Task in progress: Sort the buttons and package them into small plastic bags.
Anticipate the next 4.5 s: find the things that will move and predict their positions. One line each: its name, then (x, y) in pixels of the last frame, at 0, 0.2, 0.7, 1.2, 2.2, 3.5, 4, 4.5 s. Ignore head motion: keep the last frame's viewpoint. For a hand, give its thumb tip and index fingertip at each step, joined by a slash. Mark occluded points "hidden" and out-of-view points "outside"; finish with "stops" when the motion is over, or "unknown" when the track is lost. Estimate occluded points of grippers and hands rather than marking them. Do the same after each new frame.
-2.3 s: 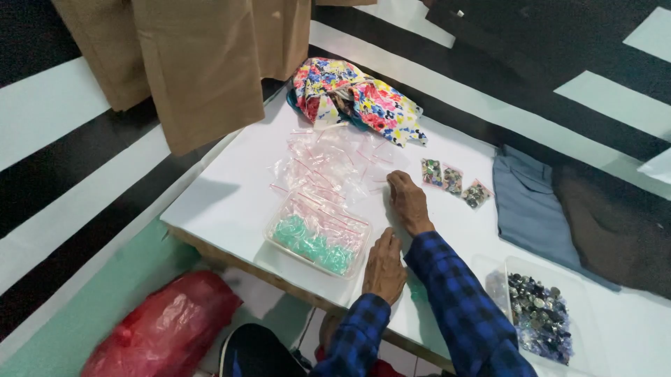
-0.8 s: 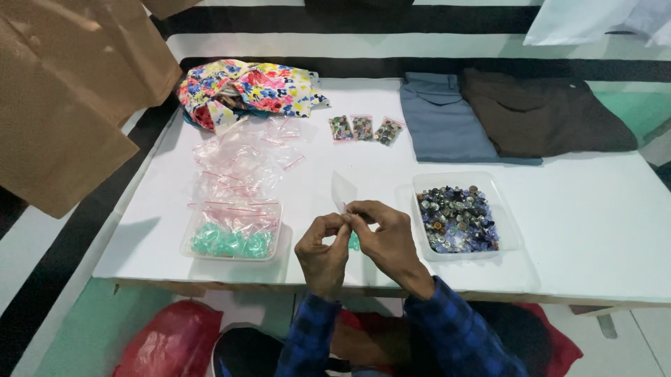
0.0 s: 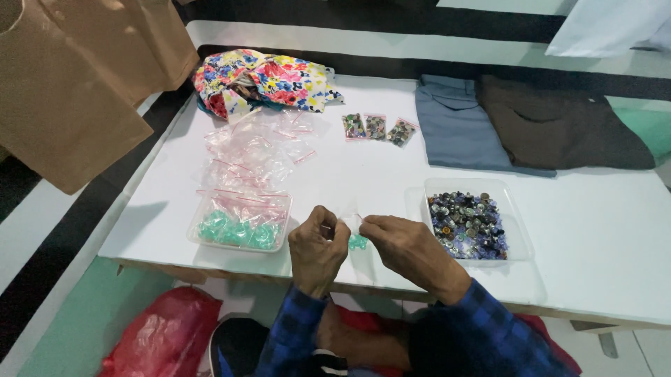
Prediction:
small clear zip bag: (349, 222) (357, 227) (355, 239) (324, 238) (342, 236) (333, 234) stops
left hand: (337, 224)/(336, 231) (368, 251)/(366, 224) (351, 244)/(350, 244) (317, 235)/(325, 238) (334, 236)/(334, 228) (324, 233)/(325, 226) (328, 233)/(328, 227) (320, 233)/(319, 226)
right hand: (371, 232)/(354, 228) (374, 237)/(358, 231) (366, 245)/(354, 238) (369, 239)/(360, 229) (360, 227)/(351, 212) (375, 241)/(367, 237) (342, 222)/(336, 212) (354, 253)/(350, 237)

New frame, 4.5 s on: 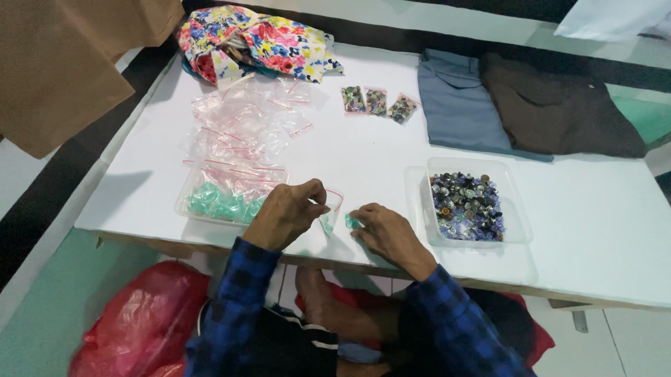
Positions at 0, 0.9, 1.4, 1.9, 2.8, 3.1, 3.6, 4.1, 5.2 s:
small clear zip bag: (329, 213) (331, 215) (328, 218) (324, 215) (333, 221) (336, 220) (338, 232) (327, 221) hidden
bunch of mint green buttons: (352, 221) (347, 223) (347, 223) (342, 227) (333, 234) (339, 232) (339, 242) (327, 235) hidden
left hand: (321, 211)/(321, 204) (326, 213)/(322, 206) (326, 216)/(322, 210) (316, 213)/(314, 208) (329, 212)/(323, 208) (342, 213)/(329, 189) (346, 206)/(340, 204) (326, 198)/(322, 200) (207, 169)/(204, 162)
right hand: (355, 232)/(350, 216) (363, 213)/(356, 203) (336, 206)/(328, 194) (348, 224)/(344, 219) (334, 221)/(342, 196) (345, 211)/(340, 198) (346, 201)/(338, 203) (335, 229)/(332, 211) (203, 200)/(201, 180)

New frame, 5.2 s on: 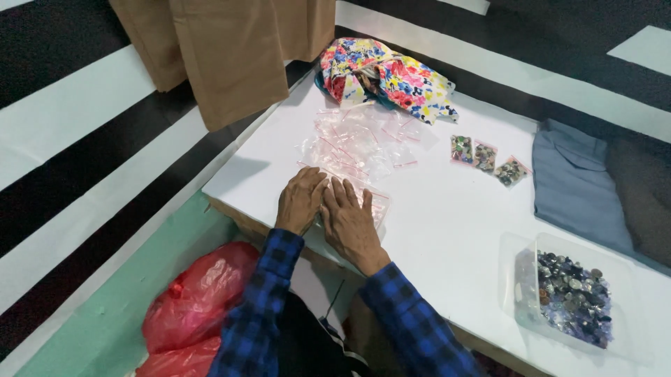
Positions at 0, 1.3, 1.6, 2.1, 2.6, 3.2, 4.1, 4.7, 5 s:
left hand: (330, 180)/(327, 173) (334, 188)/(330, 185) (334, 185)/(328, 184) (333, 185)/(327, 185) (328, 188)/(330, 184) (329, 186)/(332, 182) (337, 191)/(331, 181) (508, 268)/(516, 260) (549, 302)/(554, 303)
right hand: (322, 208)/(323, 189) (331, 213)/(330, 197) (334, 214)/(330, 193) (331, 215)/(329, 196) (331, 212)/(328, 194) (337, 207)/(333, 192) (358, 193)/(354, 180) (553, 259)/(544, 245) (598, 321)/(573, 312)

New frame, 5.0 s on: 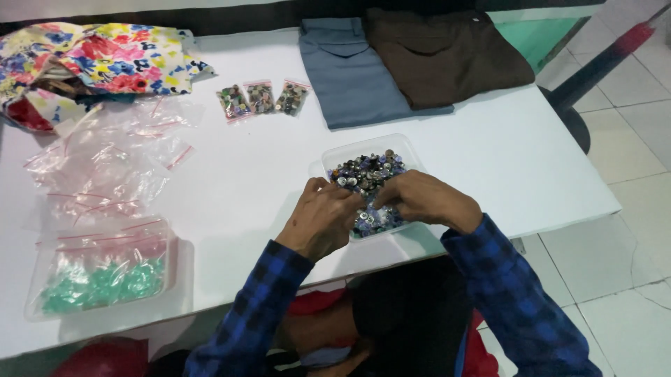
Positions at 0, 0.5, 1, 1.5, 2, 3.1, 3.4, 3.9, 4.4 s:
left hand: (352, 213)/(357, 211) (350, 220)/(348, 223) (349, 204)/(356, 200) (344, 230)/(350, 220) (353, 198)/(361, 192) (370, 203)/(369, 192) (362, 195)/(366, 189) (356, 202)/(360, 200) (356, 207)/(357, 213)
right hand: (391, 203)/(375, 207) (390, 196)/(365, 198) (380, 204)/(368, 197) (380, 188)/(364, 182) (379, 190)/(370, 189) (373, 197)/(370, 197) (392, 191)/(380, 190) (380, 211)/(374, 205) (382, 198)/(374, 185)

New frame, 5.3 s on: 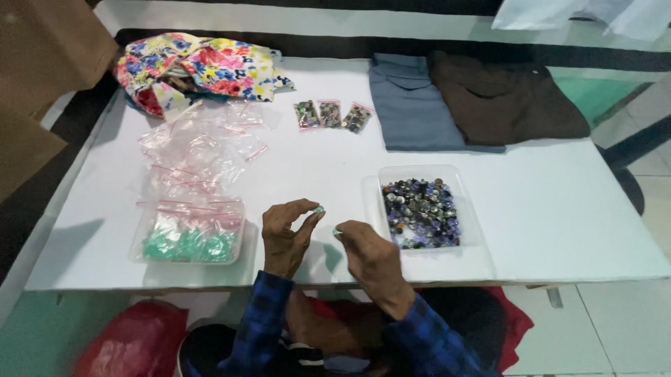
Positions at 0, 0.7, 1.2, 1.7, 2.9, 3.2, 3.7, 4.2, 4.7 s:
mint green buttons: (319, 210) (300, 231) (304, 231) hidden (317, 239) stops
mint green buttons: (337, 232) (311, 233) (315, 232) hidden (327, 242) stops
left hand: (322, 212)/(318, 206) (302, 234)/(302, 226) (306, 235)/(305, 226) (343, 231)/(345, 223) (394, 226)/(401, 227) (399, 238)/(399, 239) (392, 236)/(394, 240) (410, 248)/(403, 242) (405, 233)/(406, 230)
right hand: (338, 235)/(336, 230) (308, 240)/(310, 217) (309, 236)/(310, 220) (385, 239)/(388, 225) (417, 229)/(414, 225) (432, 224)/(426, 222) (427, 242)/(422, 240) (439, 219)/(433, 215) (427, 217)/(422, 212)

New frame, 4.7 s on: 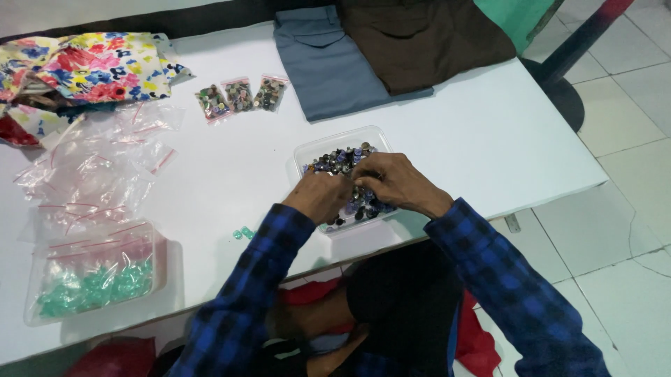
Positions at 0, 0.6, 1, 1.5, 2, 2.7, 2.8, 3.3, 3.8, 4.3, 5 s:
mint green buttons: (250, 234) (250, 234) (250, 234) (250, 234) (250, 234) (250, 234) (250, 234) (250, 234) (250, 234) (250, 234) (259, 251)
mint green button: hidden hidden hidden hidden hidden (315, 183) (319, 185) (283, 226) (245, 270) (254, 255) (257, 257)
left hand: (343, 201)/(345, 197) (330, 186)/(332, 181) (328, 181)/(332, 172) (330, 186)/(333, 177) (328, 181)/(331, 174) (319, 186)/(319, 175) (322, 189)/(322, 179) (325, 208)/(328, 201) (250, 269)/(241, 267) (262, 259)/(251, 252) (264, 264)/(255, 247)
right hand: (355, 180)/(350, 176) (360, 180)/(348, 177) (342, 203)/(336, 200) (359, 202)/(359, 200) (342, 211)/(346, 209) (339, 198)/(332, 192) (338, 190)/(331, 182) (324, 207)/(317, 195) (274, 258)/(276, 244) (270, 256)/(277, 236) (270, 260)/(269, 238)

